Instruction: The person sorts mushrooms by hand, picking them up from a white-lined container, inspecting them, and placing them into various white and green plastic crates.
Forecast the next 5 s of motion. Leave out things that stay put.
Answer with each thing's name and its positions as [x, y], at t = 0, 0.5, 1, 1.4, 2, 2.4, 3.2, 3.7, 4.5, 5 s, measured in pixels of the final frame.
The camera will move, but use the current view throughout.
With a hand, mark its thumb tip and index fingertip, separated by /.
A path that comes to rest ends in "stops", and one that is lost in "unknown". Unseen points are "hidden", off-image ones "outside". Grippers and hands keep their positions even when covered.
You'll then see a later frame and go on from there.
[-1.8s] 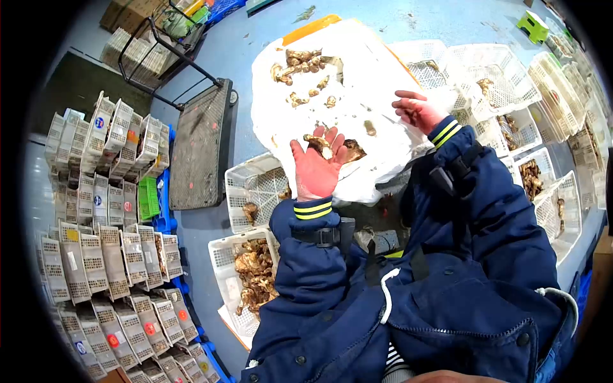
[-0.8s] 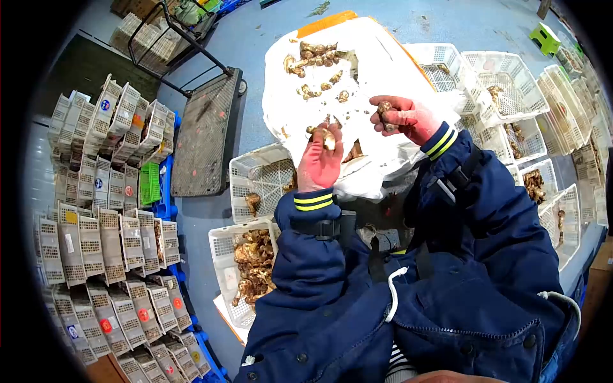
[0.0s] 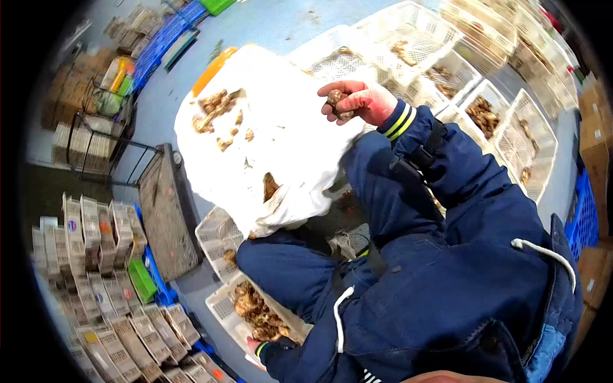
large round-capped mushroom: [212, 101] [212, 101] [212, 101] [208, 108] [220, 168] [232, 176] [258, 171] [266, 175] [290, 134] [314, 117]
white liner sheet: [268, 139] [268, 139] [263, 147] [247, 161] [257, 134] stops
left hand: [242, 332]/[247, 330] [197, 229]/[199, 216] [284, 181]/[276, 170] [252, 183]/[254, 176] [216, 174]/[231, 160] [221, 182]/[235, 170] [234, 172]/[236, 158] [240, 169]/[243, 160] [235, 172]/[240, 167] [252, 167]/[259, 163]
right hand: [345, 102]/[325, 90] [483, 79]/[474, 77] [214, 91]/[216, 82] [200, 107]/[197, 97] [240, 181]/[225, 177] [269, 160]/[262, 152] [258, 176]/[255, 179] [261, 173]/[258, 180] [291, 130]/[270, 136] [299, 120]/[287, 115]

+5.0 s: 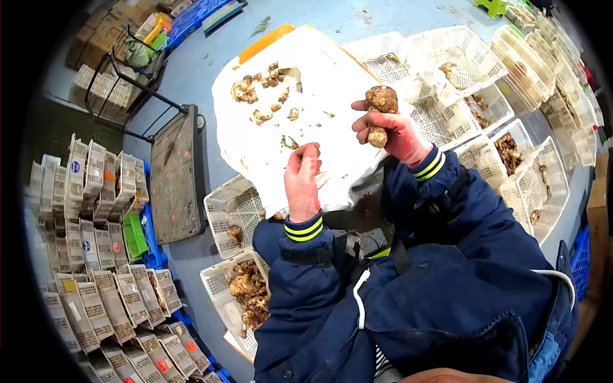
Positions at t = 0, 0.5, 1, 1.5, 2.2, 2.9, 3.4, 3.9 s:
large round-capped mushroom: [380, 113] [484, 177] hidden hidden hidden hidden hidden hidden
white liner sheet: [302, 115] [302, 115] [302, 115] [302, 115] [302, 115] [302, 115] [312, 121] [310, 115]
handful of small mushrooms: hidden hidden [269, 105] [250, 121] [268, 151] [264, 149] [270, 156] [273, 153]
left hand: [310, 145]/[314, 143] [296, 148]/[307, 143] [284, 156]/[292, 152] [239, 149]/[260, 144] [259, 144]/[265, 141] [250, 144]/[261, 139] [261, 144]/[265, 139] [268, 140]/[271, 135]
right hand: [374, 112]/[358, 104] [477, 181]/[478, 179] [331, 50]/[328, 48] [254, 108]/[252, 111] [262, 127]/[254, 117] [276, 105]/[280, 100] [348, 47]/[350, 45] [290, 77]/[282, 76]

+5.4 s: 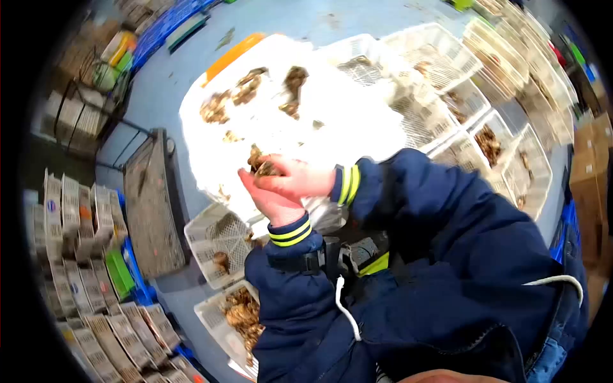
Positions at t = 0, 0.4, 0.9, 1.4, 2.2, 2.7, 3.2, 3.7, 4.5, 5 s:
white liner sheet: [287, 124] [287, 124] [287, 124] [287, 147] [281, 133] stops
handful of small mushrooms: [262, 167] [454, 122] hidden hidden hidden hidden hidden hidden hidden hidden
handful of small brown mushrooms: hidden hidden hidden hidden [235, 151] [258, 189] [266, 194] [256, 189] [246, 196] [402, 146]
left hand: [242, 169]/[259, 155] [457, 115]/[437, 98] [288, 153]/[300, 151] [229, 186]/[243, 176] [233, 171]/[244, 164] [230, 177]/[243, 166] [244, 182]/[257, 173] [238, 186]/[246, 176] [226, 188]/[232, 181] [336, 154]/[325, 135]
right hand: [262, 179]/[250, 161] [469, 111]/[455, 106] [471, 57]/[460, 53] [285, 100]/[284, 93] [242, 151]/[244, 153] [243, 153]/[250, 153] [286, 182]/[280, 176] [222, 134]/[220, 131] [243, 168]/[237, 165] [326, 136]/[311, 136]

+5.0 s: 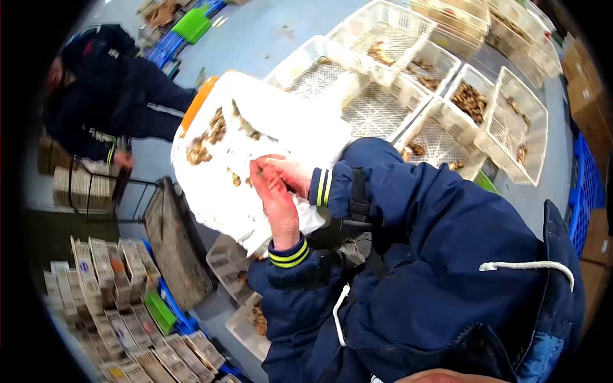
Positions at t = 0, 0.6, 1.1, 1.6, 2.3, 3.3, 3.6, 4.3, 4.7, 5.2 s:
white liner sheet: [257, 148] [257, 148] [257, 148] [257, 148] [271, 159] [256, 157] stops
handful of small brown mushrooms: [350, 138] [455, 77] hidden hidden hidden hidden hidden hidden hidden hidden
stubby mushroom: hidden [234, 179] [234, 179] [228, 182] [223, 212] [247, 207] [252, 223] hidden hidden [274, 213]
long-stemmed mushroom: hidden hidden hidden hidden hidden [224, 168] [233, 201] [250, 203] [262, 197] [253, 187]
left hand: [265, 173]/[259, 159] [302, 152]/[292, 142] [249, 194]/[253, 186] [223, 226]/[231, 212] [221, 211]/[223, 203] [226, 197]/[242, 183] [234, 205]/[229, 200] [244, 206]/[242, 197] [237, 204]/[238, 198] [254, 200]/[268, 190]
right hand: [262, 159]/[254, 161] [459, 69]/[450, 67] [364, 18]/[355, 20] [235, 179]/[230, 179] [249, 87]/[249, 81] [221, 163]/[210, 148] [246, 196]/[220, 179] [256, 200]/[253, 211] [257, 197]/[251, 198] [257, 184]/[243, 177]

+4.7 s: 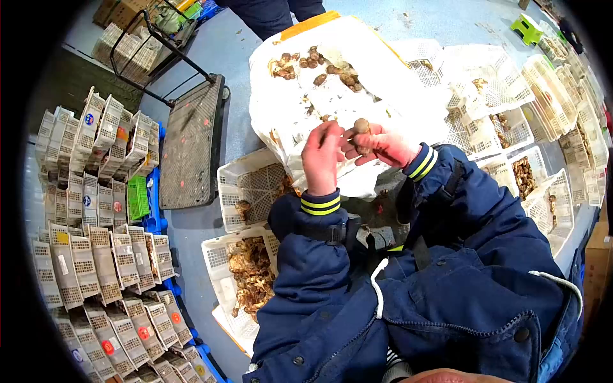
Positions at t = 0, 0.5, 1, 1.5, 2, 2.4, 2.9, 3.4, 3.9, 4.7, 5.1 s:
stubby mushroom: hidden [366, 157] [379, 158] [394, 152] [392, 149] [394, 144] [398, 144] [427, 137] [390, 137] [398, 134] [403, 133]
long-stemmed mushroom: [362, 136] [364, 122] [371, 127] [391, 116] [480, 103] [484, 104] [487, 111] [465, 105] [384, 123] [375, 123] [417, 108]
left hand: [335, 127]/[335, 123] [353, 134]/[368, 134] [359, 136]/[374, 138] [367, 128]/[387, 140] [371, 131]/[382, 136] [373, 129]/[383, 133] [376, 129]/[386, 133] [401, 118]/[410, 126] [369, 120]/[376, 117] [379, 121]/[372, 117] [377, 116]/[382, 119]
right hand: [361, 133]/[347, 131] [376, 121]/[355, 107] [380, 124]/[362, 107] [404, 121]/[388, 92] [485, 106]/[479, 85] [493, 105]/[487, 87] [494, 113]/[490, 99] [468, 118]/[465, 88] [416, 127]/[405, 113] [404, 133]/[409, 132] [426, 120]/[420, 94]

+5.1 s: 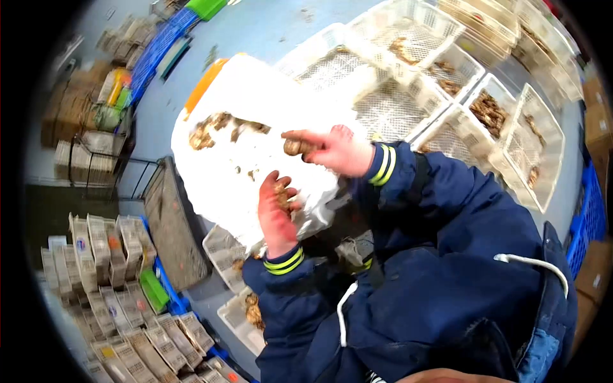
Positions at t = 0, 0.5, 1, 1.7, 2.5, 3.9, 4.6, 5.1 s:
stubby mushroom: [282, 196] [295, 167] [326, 142] [491, 114] hidden hidden hidden hidden
long-stemmed mushroom: [299, 146] [433, 70] hidden hidden hidden hidden hidden hidden
plump tan mushroom: hidden hidden hidden hidden [213, 126] [198, 181] [232, 211] [228, 211]
slender brown mushroom: hidden hidden hidden hidden hidden [172, 152] [207, 120] [202, 136]
left hand: [262, 181]/[276, 172] [252, 172]/[281, 151] [257, 175]/[282, 151] [257, 180]/[275, 169] [224, 221]/[232, 206] [219, 208]/[229, 194] [223, 208]/[224, 197] [210, 215]/[219, 198]
right hand: [315, 153]/[295, 130] [431, 59]/[428, 56] [332, 143]/[314, 126] [495, 100]/[487, 97] [214, 121]/[208, 117] [197, 182]/[190, 172] [205, 126]/[205, 123] [196, 134]/[191, 130]

